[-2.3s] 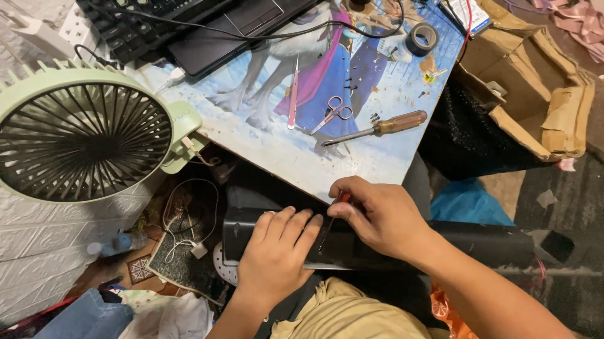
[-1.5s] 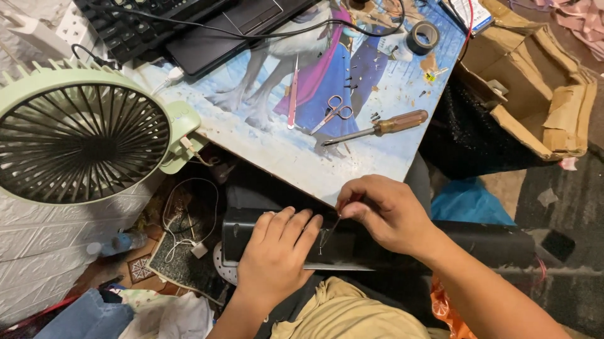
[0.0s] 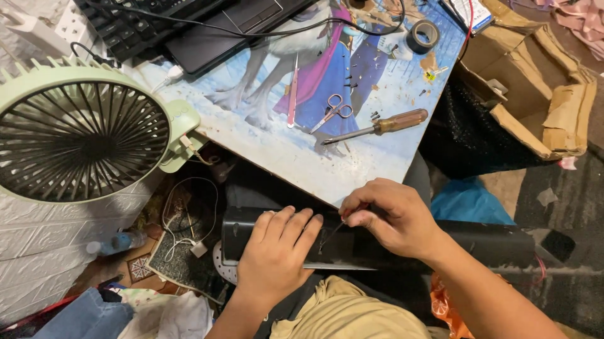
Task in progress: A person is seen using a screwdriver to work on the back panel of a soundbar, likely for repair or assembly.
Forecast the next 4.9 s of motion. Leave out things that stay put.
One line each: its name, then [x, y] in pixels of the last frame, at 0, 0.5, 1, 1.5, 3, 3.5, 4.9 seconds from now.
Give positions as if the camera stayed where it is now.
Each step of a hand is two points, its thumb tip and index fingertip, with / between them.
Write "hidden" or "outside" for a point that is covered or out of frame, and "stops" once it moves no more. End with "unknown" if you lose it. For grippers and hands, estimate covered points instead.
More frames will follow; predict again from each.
small red-handled screwdriver: [340, 224] [338, 224] [330, 224] [327, 224] [324, 225] [323, 220] [326, 225]
left hand: [311, 259]/[318, 218] [312, 255]/[319, 217] [324, 251]/[318, 219] [316, 251]/[314, 223] [312, 250]/[314, 223] stops
right hand: [346, 218]/[345, 212] [344, 216]/[340, 213] [332, 220]/[323, 198] [334, 211]/[316, 191] [325, 212]/[311, 197] [319, 218]/[308, 200] [332, 209]/[319, 195]

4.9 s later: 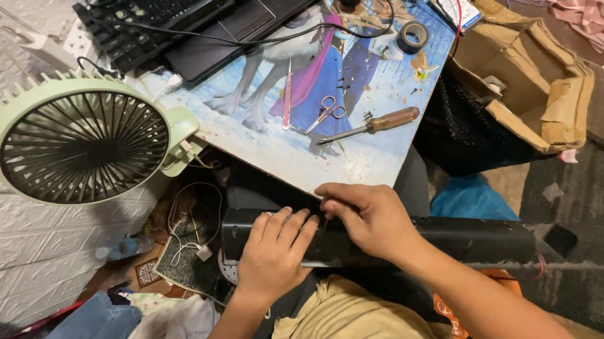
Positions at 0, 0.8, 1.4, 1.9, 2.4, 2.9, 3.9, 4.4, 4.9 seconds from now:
small red-handled screwdriver: [327, 220] [328, 223] [327, 224] [369, 173] [357, 146] stops
large brown-handled screwdriver: [369, 126] [369, 126] [369, 126] [369, 126] [369, 126] [381, 114] [327, 210] [325, 217] [322, 209]
left hand: [312, 244]/[313, 220] [317, 246]/[315, 220] [315, 248]/[315, 219] [308, 250]/[317, 220] [308, 256]/[317, 220] [309, 257]/[316, 218] [308, 248]/[314, 216] [314, 247]/[313, 220] [313, 249]/[312, 220]
right hand: [331, 203]/[318, 191] [325, 209]/[321, 195] [329, 211]/[318, 195] [387, 158]/[382, 146] [384, 149]/[389, 138] [414, 112]/[408, 103] [342, 193]/[327, 212] [335, 208]/[322, 213] [333, 190]/[325, 206]

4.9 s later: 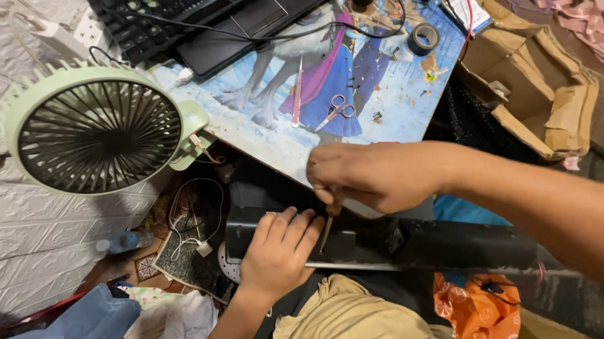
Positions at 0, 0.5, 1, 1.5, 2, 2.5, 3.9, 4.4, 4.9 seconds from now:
black soundbar: [381, 242] [378, 242] [379, 244] [380, 246] [380, 247] [384, 246] [415, 263] [423, 260] [439, 263]
large brown-handled screwdriver: [333, 207] [330, 208] [331, 209] [332, 209] [332, 210] [340, 219] hidden hidden hidden
left hand: [320, 247]/[319, 218] [315, 247]/[315, 220] [315, 246]/[317, 220] [318, 249]/[316, 220] [318, 251]/[315, 222] [312, 252]/[319, 224] [329, 284]/[322, 262] [354, 282]/[351, 248] [357, 264]/[332, 229]
right hand: [343, 188]/[335, 205] [342, 195]/[316, 187] [331, 192]/[322, 171] [334, 189]/[327, 162] [349, 187]/[331, 188] [350, 202]/[351, 210] [412, 303]/[411, 238] [441, 290]/[423, 243] [439, 295]/[445, 239]

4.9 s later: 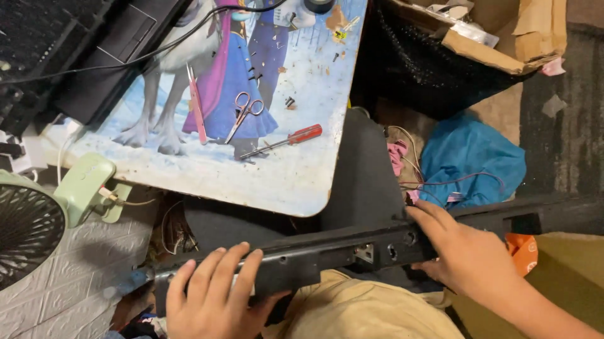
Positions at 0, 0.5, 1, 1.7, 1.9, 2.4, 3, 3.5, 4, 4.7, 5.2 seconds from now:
black soundbar: [396, 247] [395, 249] [386, 252] [359, 262] [349, 269] [340, 270] [343, 269] [355, 272] [378, 250] [337, 236] [325, 236]
large brown-handled screwdriver: hidden hidden hidden [383, 262] [382, 258] [375, 258] [365, 245] [384, 253] hidden hidden hidden
left hand: [288, 287]/[257, 255] [266, 287]/[234, 252] [292, 282]/[261, 258] [276, 307]/[254, 256] [127, 302]/[143, 245] [156, 286]/[184, 273] [154, 285]/[187, 275] [155, 280]/[184, 264] [130, 282]/[158, 268] [87, 298]/[96, 283] [302, 272]/[260, 224]
right hand: [420, 268]/[413, 208] [424, 260]/[416, 222] [379, 287]/[383, 229] [292, 294]/[298, 261] [293, 296]/[297, 258] [288, 294]/[300, 262] [287, 290]/[288, 253] [295, 305]/[269, 235] [440, 260]/[434, 211] [405, 240]/[392, 189] [387, 241]/[366, 199]

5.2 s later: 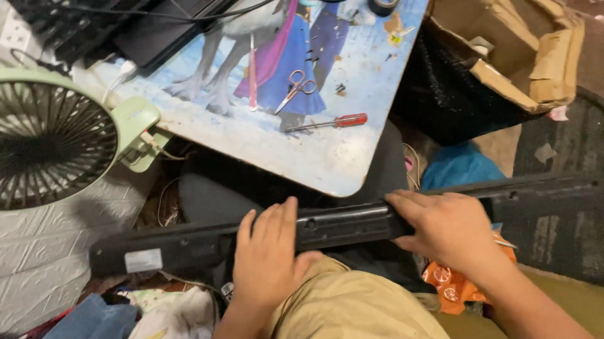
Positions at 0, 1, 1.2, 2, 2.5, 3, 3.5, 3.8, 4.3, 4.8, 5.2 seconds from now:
black soundbar: [349, 224] [346, 237] [344, 233] [363, 253] [384, 266] [391, 266] [384, 262] [382, 265] [363, 232] [357, 226] [355, 226]
large brown-handled screwdriver: hidden hidden hidden hidden hidden hidden hidden hidden hidden [451, 110] [361, 51]
left hand: [325, 253]/[293, 200] [356, 256]/[346, 214] [369, 251]/[362, 211] [393, 279]/[374, 228] [425, 288]/[401, 247] [429, 294]/[405, 246] [423, 293]/[398, 242] [414, 300]/[394, 246] [399, 251]/[384, 211] [396, 243]/[376, 204] [398, 240]/[375, 203]
right hand: [403, 239]/[391, 196] [415, 235]/[416, 206] [416, 238]/[410, 201] [418, 273]/[423, 225] [432, 294]/[443, 255] [439, 296]/[451, 255] [435, 287]/[446, 252] [432, 286]/[443, 249] [418, 248]/[423, 205] [418, 114]/[411, 106] [343, 56]/[338, 58]

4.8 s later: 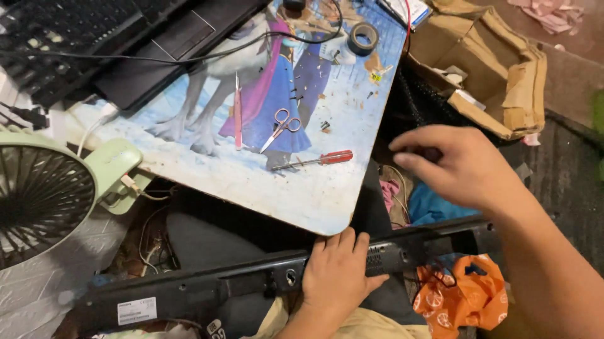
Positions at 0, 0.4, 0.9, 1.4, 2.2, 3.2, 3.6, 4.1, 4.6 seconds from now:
large brown-handled screwdriver: [430, 153] [342, 95] [351, 113] [350, 122] [406, 149] [456, 221] [484, 261] [427, 253] [398, 251]
small black screw: [325, 125] [325, 125] [325, 125] [324, 129] [373, 146] hidden hidden hidden hidden
right hand: [399, 157]/[392, 148] [324, 100]/[320, 100] [332, 124]/[330, 118] [327, 130]/[326, 125] [377, 148]/[377, 144] [393, 252]/[388, 232] [527, 282]/[573, 269] [436, 268]/[459, 271] [443, 276]/[403, 259]

